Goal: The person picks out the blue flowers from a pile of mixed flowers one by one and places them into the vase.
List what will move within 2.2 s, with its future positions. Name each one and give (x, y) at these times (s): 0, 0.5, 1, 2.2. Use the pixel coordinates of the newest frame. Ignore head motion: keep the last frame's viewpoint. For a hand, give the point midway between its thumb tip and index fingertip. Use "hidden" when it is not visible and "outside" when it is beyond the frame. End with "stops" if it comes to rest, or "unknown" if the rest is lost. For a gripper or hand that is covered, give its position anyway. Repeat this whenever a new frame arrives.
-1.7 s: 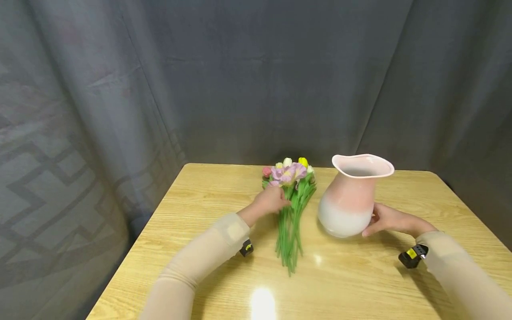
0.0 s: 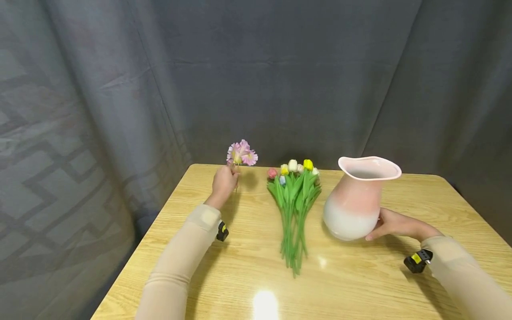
purple iris: (241, 157) (240, 178) (242, 178) (238, 181)
left hand: (240, 177) (235, 193) (239, 182) (295, 209)

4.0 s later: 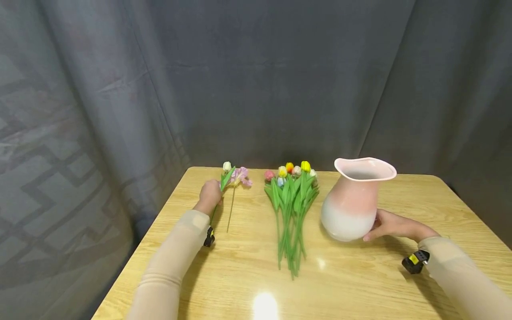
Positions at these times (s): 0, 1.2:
left hand: (220, 196) (265, 173)

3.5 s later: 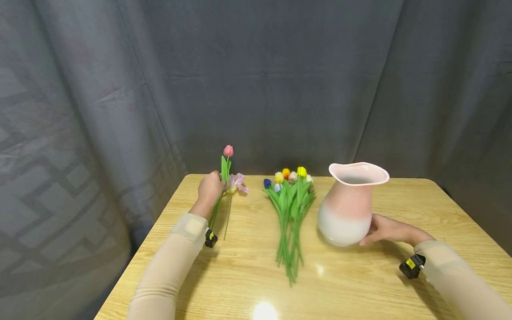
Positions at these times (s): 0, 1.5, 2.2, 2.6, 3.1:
pink tulip: (225, 174) (227, 194) stops
yellow and white tulip: (283, 202) (283, 202) (283, 202) (283, 202) (280, 192)
left hand: (224, 183) (231, 181) (279, 201) (285, 214) (282, 200)

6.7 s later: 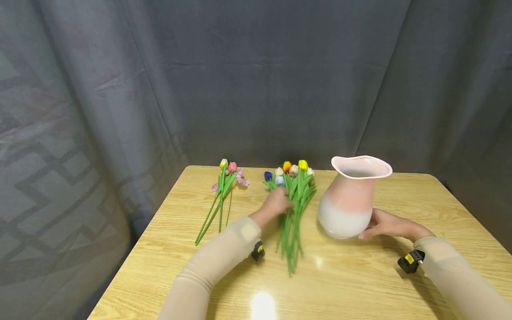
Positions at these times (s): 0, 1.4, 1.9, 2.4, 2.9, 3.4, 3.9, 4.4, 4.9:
pale pink tulip: (291, 193) (218, 146) (209, 169) (211, 185) stops
left hand: (293, 204) (220, 148) (209, 175) (205, 196) (207, 194) (241, 170) (285, 195) (298, 213) (297, 209)

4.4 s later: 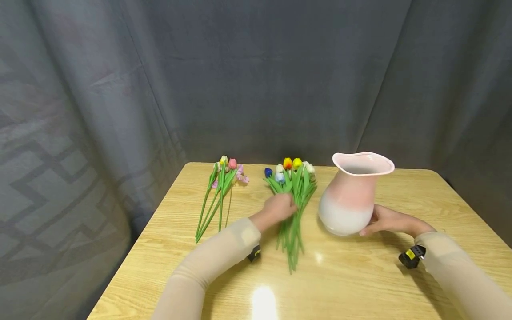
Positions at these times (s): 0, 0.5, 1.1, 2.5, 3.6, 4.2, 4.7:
yellow tulip: (295, 188) (296, 188) (260, 147) (221, 177) stops
left hand: (298, 210) (298, 205) (264, 161) (216, 192) (292, 184) (300, 201) (297, 194)

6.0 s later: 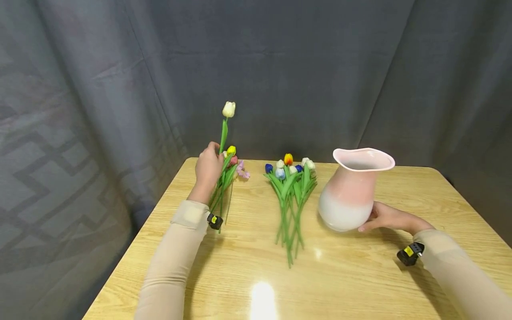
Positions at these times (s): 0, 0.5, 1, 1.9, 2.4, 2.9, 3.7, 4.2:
cream tulip: (222, 148) (224, 167) stops
white tulip: (303, 187) (303, 187) (303, 187) (303, 187) (303, 187) (303, 187) (303, 185) (290, 148)
left hand: (222, 150) (220, 171) (218, 173) (224, 164) (284, 169) (307, 199) (303, 205) (292, 163)

